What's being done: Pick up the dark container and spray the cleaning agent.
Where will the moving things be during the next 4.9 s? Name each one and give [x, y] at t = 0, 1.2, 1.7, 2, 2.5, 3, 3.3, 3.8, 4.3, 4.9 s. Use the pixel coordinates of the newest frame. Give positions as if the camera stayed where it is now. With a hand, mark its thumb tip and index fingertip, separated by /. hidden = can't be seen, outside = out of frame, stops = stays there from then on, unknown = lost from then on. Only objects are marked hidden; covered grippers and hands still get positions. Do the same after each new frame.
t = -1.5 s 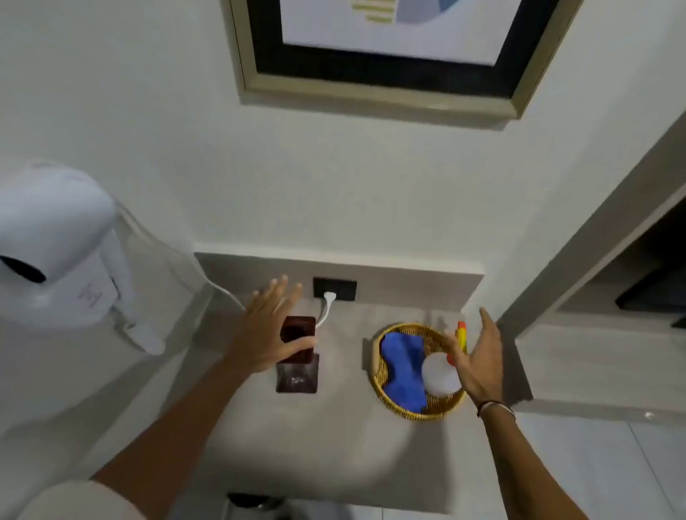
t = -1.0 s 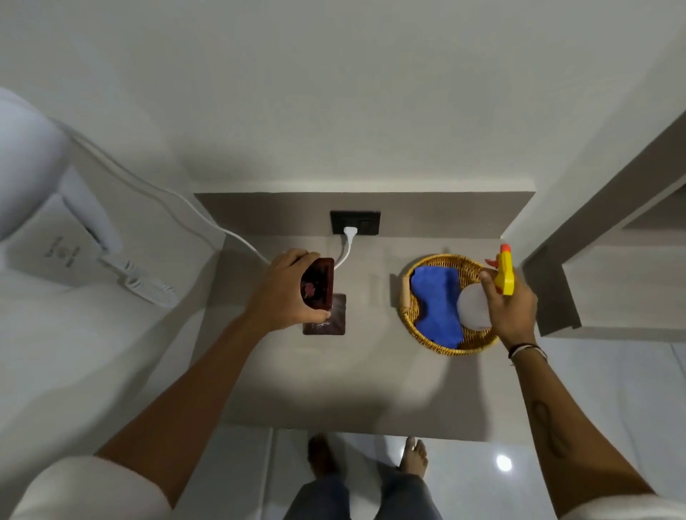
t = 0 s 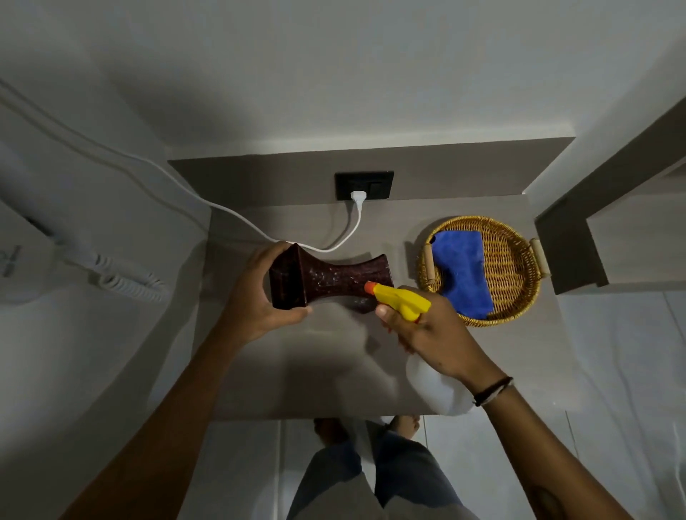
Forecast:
dark red vase: [330, 280] [319, 299] [333, 301] [334, 302] [332, 296] [332, 305] [332, 302] [336, 299] [333, 302] [345, 296]
spray bottle with yellow trigger head: [426, 352] [416, 369] [426, 371] [425, 371] [429, 374] [428, 374] [423, 370] [423, 373] [421, 369] [537, 283]
left hand: [312, 309]/[290, 247] [302, 265]/[277, 294] [335, 328]/[293, 255] [315, 336]/[299, 266] [321, 279]/[286, 275] [321, 274]/[293, 294] [323, 282]/[301, 273] [325, 302]/[301, 298] [319, 279]/[294, 300] [343, 304]/[314, 288]
right hand: [384, 308]/[373, 283] [359, 323]/[351, 302] [370, 324]/[361, 299] [372, 325]/[363, 302] [375, 332]/[369, 318] [369, 333]/[358, 307] [370, 329]/[366, 312] [370, 335]/[375, 331] [366, 328]/[359, 307] [534, 249]/[547, 224]

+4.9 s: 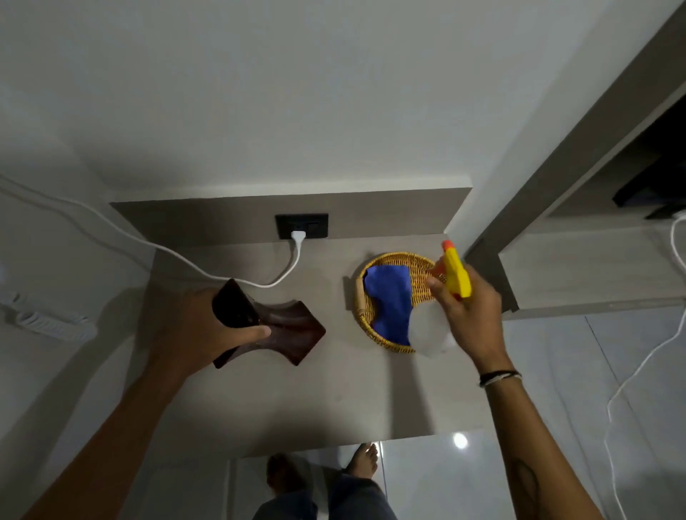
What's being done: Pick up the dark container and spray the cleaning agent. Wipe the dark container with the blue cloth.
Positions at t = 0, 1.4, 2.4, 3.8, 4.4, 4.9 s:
dark red vase: [269, 325] [289, 325] [264, 329] [256, 333] [267, 333] [271, 342]
spray bottle with yellow trigger head: [441, 308] [439, 294] stops
blue cloth: [390, 302] [388, 283] [333, 338] [285, 332] [312, 346] [326, 347]
left hand: [268, 332]/[241, 319] [294, 354]/[271, 292] [251, 357]/[239, 290] [237, 372]/[227, 302] [243, 365]/[230, 297] [254, 373]/[233, 291]
right hand: [431, 278]/[442, 257] [373, 302]/[380, 271] [348, 341]/[352, 301] [295, 366]/[288, 318] [323, 352]/[326, 316] [339, 336]/[326, 315]

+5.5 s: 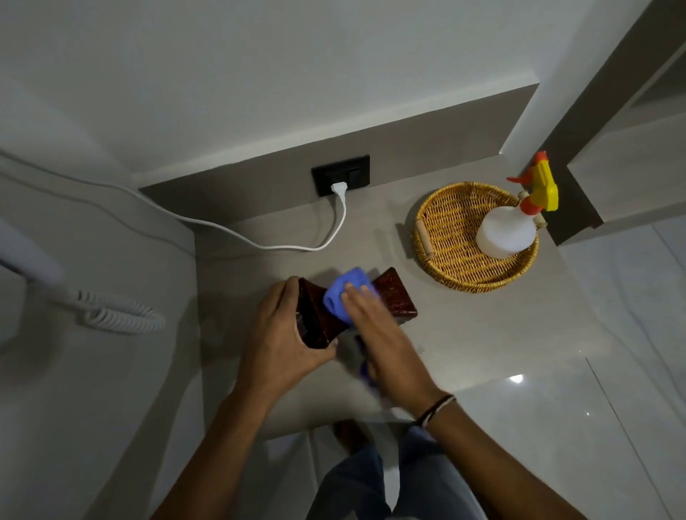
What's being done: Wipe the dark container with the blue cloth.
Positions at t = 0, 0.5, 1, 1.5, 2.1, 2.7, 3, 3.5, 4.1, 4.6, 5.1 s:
blue cloth: [350, 305] [387, 288] [374, 290] [404, 309] [416, 306] [333, 304] [352, 296] [328, 307] [423, 332] [418, 327] [356, 295]
left hand: [331, 343]/[306, 298] [330, 349]/[303, 295] [337, 344]/[310, 288] [337, 333]/[309, 293] [349, 351]/[309, 259] [334, 343]/[315, 289] [340, 343]/[320, 285] [338, 336]/[312, 278] [322, 286]/[296, 263] [340, 343]/[315, 269] [346, 340]/[325, 272]
right hand: [372, 340]/[353, 292] [403, 335]/[394, 280] [390, 335]/[374, 282] [417, 307]/[408, 266] [419, 291]/[404, 275] [353, 345]/[338, 293] [361, 335]/[362, 284] [345, 341]/[333, 293] [433, 317]/[419, 291] [435, 309]/[416, 278] [371, 318]/[371, 276]

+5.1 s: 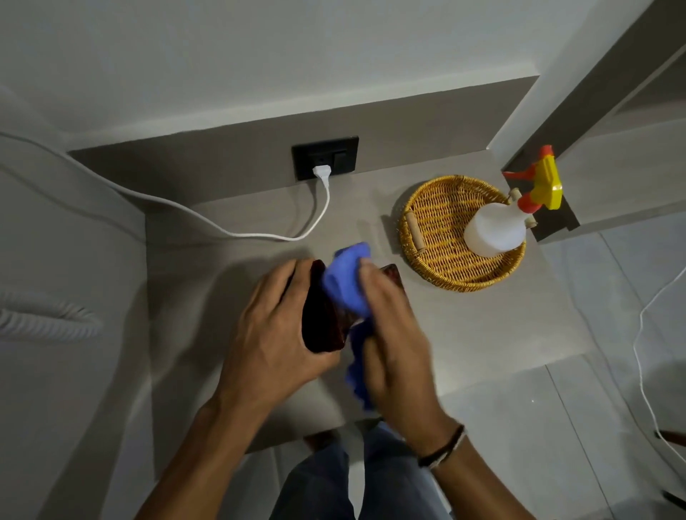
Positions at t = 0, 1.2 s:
dark red vase: [341, 305] [348, 290]
blue cloth: [350, 295] [419, 279]
left hand: [337, 347]/[313, 266] [339, 336]/[319, 249]
right hand: [368, 322]/[370, 273] [439, 302]/[428, 254]

